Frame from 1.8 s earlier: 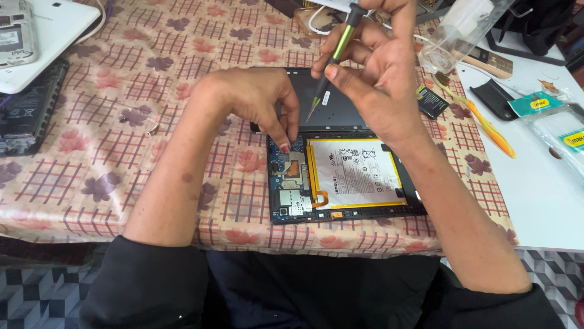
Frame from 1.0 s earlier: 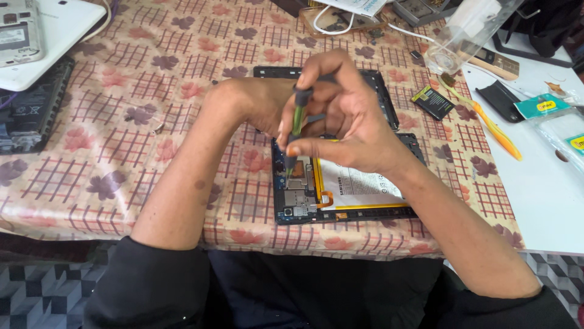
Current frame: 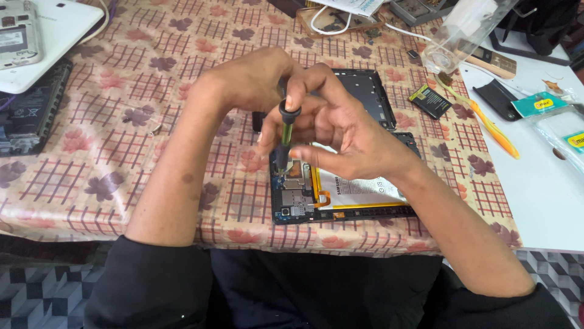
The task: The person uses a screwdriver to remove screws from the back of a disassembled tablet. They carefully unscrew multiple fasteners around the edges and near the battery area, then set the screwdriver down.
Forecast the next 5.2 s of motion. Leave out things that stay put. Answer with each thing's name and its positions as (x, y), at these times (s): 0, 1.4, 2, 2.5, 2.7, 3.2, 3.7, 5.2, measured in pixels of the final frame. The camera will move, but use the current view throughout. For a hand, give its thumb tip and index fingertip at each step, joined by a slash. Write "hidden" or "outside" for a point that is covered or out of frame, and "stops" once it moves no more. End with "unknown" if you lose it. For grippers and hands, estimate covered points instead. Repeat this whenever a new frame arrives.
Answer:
green and black precision screwdriver: (286, 142) (289, 136) (288, 136) (330, 70) (341, 58) (327, 102) (295, 157) (320, 114)
left hand: (284, 110)/(289, 97) (268, 137)/(295, 123) (268, 143)/(288, 125) (280, 109)/(302, 112) (287, 115)/(307, 107) (302, 94)/(307, 80) (306, 89)/(306, 72) (299, 154)/(300, 133)
right hand: (288, 162)/(293, 107) (294, 147)/(299, 96) (293, 146)/(301, 96) (323, 87)/(357, 34) (337, 70)/(371, 19) (327, 116)/(347, 49) (302, 175)/(301, 119) (310, 132)/(333, 74)

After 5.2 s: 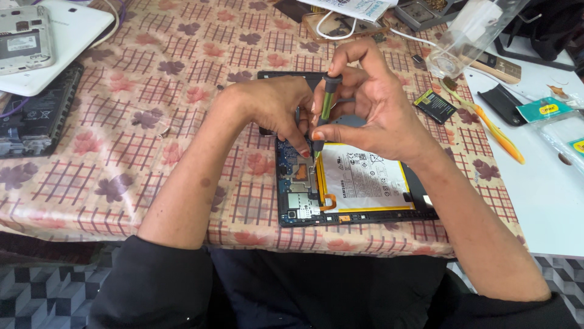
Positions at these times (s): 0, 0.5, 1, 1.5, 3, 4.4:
green and black precision screwdriver: (324, 117) (320, 122) (322, 123) (321, 127) (324, 125) (337, 105)
left hand: (303, 157)/(304, 136) (306, 162)/(312, 136) (307, 162)/(318, 139) (307, 159)/(307, 140) (304, 165)/(308, 149) (308, 174)/(308, 158)
right hand: (314, 134)/(338, 77) (313, 139)/(333, 83) (313, 137)/(331, 81) (321, 141)/(333, 90) (324, 140)/(336, 87) (336, 118)/(367, 67)

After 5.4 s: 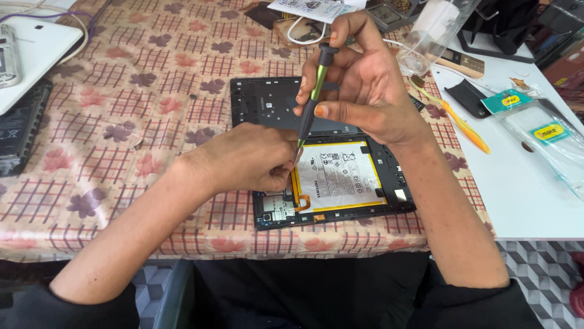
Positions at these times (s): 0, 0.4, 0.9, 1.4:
green and black precision screwdriver: (312, 101) (312, 100) (316, 98) (305, 117)
left hand: (278, 176)/(270, 173) (284, 180)/(279, 162) (287, 174)/(285, 155) (281, 176)/(278, 169)
right hand: (313, 111)/(342, 53) (314, 112)/(341, 53) (318, 109)/(346, 51) (306, 129)/(325, 73)

